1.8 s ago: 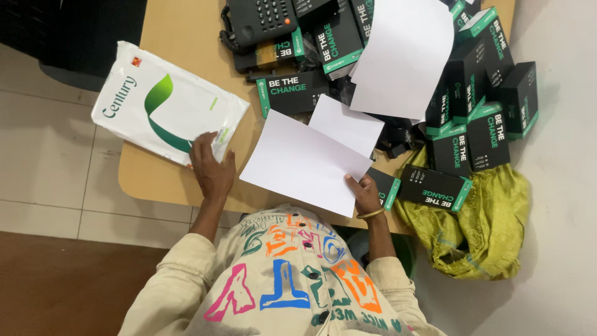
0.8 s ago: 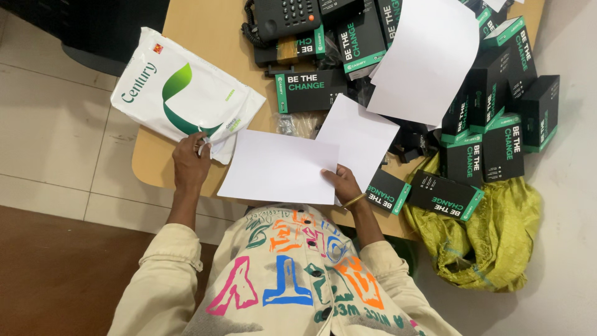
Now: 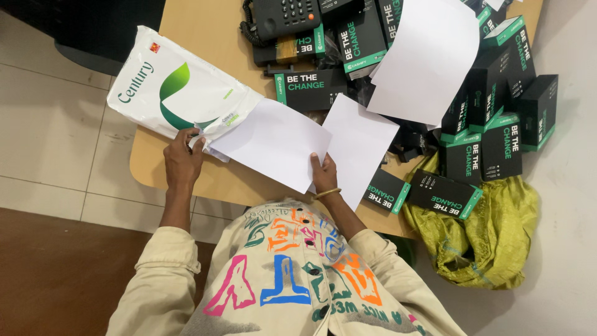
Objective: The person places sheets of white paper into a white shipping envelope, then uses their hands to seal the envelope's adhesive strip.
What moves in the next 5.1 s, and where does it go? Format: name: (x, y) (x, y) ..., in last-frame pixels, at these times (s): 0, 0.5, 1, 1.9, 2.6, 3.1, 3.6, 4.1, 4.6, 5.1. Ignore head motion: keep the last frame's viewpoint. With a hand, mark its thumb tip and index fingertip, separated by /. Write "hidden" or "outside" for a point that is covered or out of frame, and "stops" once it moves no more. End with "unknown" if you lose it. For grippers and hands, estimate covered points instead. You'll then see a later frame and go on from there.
white paper sheet: (270, 142) (273, 143) (271, 145) (276, 149) (276, 162) (268, 142) (259, 146) (239, 148) (235, 145) (223, 148)
right hand: (312, 154)/(308, 150) (314, 155)/(310, 152) (310, 158)/(306, 157) (319, 162)/(320, 156) (314, 169)/(312, 167) (310, 155)/(308, 155) (297, 153)/(296, 150) (259, 139)/(258, 140) (251, 130)/(250, 119) (239, 137)/(239, 121)

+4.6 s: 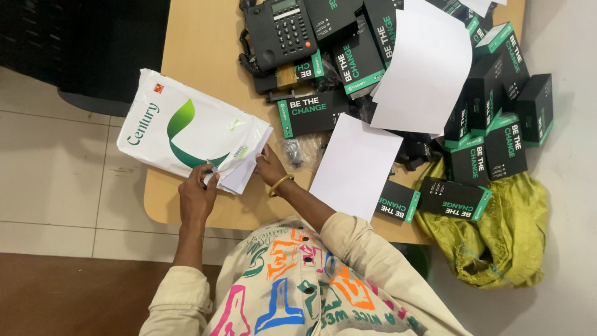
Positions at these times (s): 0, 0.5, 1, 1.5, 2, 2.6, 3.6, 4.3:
white paper sheet: (243, 168) (232, 173) hidden hidden hidden hidden hidden hidden
white paper sheet: (355, 169) (355, 169) (355, 169) (355, 169) (370, 174) (377, 184) (367, 190) (314, 186)
left hand: (218, 176)/(210, 167) (215, 176)/(207, 166) (217, 175)/(208, 166) (220, 182)/(212, 173) (300, 177)/(289, 160) (330, 189)/(327, 183) (295, 187)/(290, 178) (224, 166)/(218, 158)
right hand: (258, 153)/(256, 142) (247, 161)/(245, 145) (256, 141)/(243, 143) (265, 145)/(247, 147) (373, 199)/(385, 193) (371, 217)/(373, 211) (381, 218)/(384, 206) (345, 191)/(341, 189)

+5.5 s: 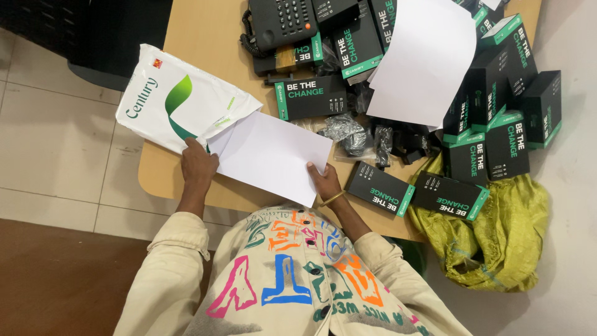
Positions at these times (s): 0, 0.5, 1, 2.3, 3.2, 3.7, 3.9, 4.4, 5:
white paper sheet: (271, 157) (267, 150) (262, 150) (233, 145) (229, 161) hidden hidden hidden hidden
stack of white paper sheets: (423, 63) (423, 63) (423, 63) (423, 63) (423, 63) (423, 63) (423, 63) (436, 67) (360, 104)
left hand: (216, 155)/(195, 147) (210, 153)/(193, 142) (211, 156)/(194, 145) (210, 156)/(194, 148) (216, 159)/(201, 151) (259, 194)/(239, 189) (316, 166)/(308, 152) (412, 74)/(396, 40) (336, 122)/(329, 123)
right hand: (308, 164)/(306, 166) (305, 154)/(302, 156) (297, 154)/(295, 155) (235, 141)/(244, 137) (231, 146)/(232, 139) (287, 173)/(284, 165) (332, 182)/(331, 174) (371, 217)/(369, 210) (388, 190)/(388, 183)

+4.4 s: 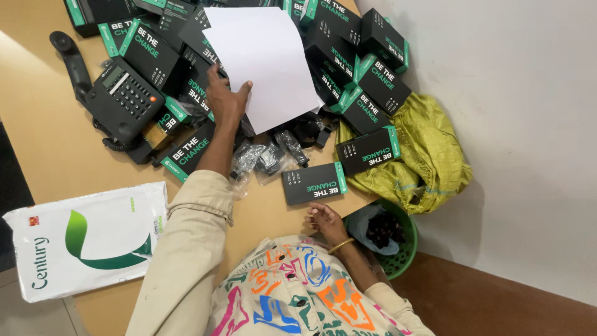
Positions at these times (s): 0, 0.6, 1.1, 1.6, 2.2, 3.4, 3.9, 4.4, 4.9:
stack of white paper sheets: (264, 67) (229, 134) (229, 170) (233, 180) stops
left hand: (249, 85)/(216, 68) (218, 162)/(216, 165) (211, 194)/(203, 208) (207, 200)/(206, 201) (216, 208)/(210, 205) (221, 211)/(212, 203) stops
right hand: (314, 211)/(311, 206) (309, 181)/(307, 174) (252, 176)/(267, 154) (254, 175)/(256, 164) (266, 171)/(266, 153) (251, 171)/(264, 145) (247, 179)/(255, 147) (245, 184)/(253, 153) (252, 172)/(264, 142)

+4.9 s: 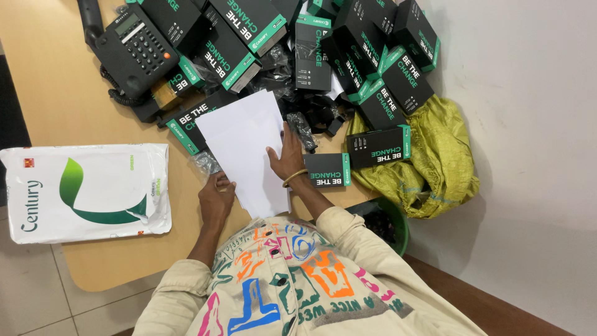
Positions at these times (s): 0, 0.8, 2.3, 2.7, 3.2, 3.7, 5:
left hand: (233, 184)/(225, 175) (237, 179)/(208, 169) (231, 175)/(225, 173) stops
right hand: (268, 150)/(286, 122) (270, 160)/(271, 150) (277, 157)/(280, 145) (273, 158)/(278, 145) (267, 165)/(271, 152) (263, 171)/(266, 153) (286, 147)/(282, 143)

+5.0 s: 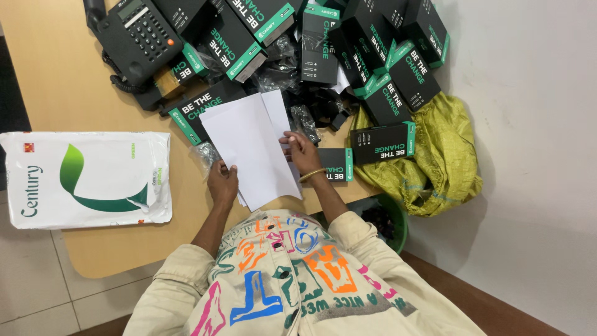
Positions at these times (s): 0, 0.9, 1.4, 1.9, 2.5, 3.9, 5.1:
stack of white paper sheets: (252, 149) (252, 150) (253, 152) (249, 153) (245, 154) (243, 156) (240, 158)
left hand: (234, 167)/(229, 164) (240, 166)/(230, 162) (256, 150)/(239, 140) (260, 148)/(241, 129) (265, 146)/(257, 142) (267, 149)/(259, 141) (265, 150)/(256, 137)
right hand: (290, 136)/(286, 132) (264, 156)/(270, 143) (266, 157)/(272, 141) (267, 154)/(268, 145) (269, 152)/(267, 144) (273, 151)/(269, 145) (273, 151)/(279, 146)

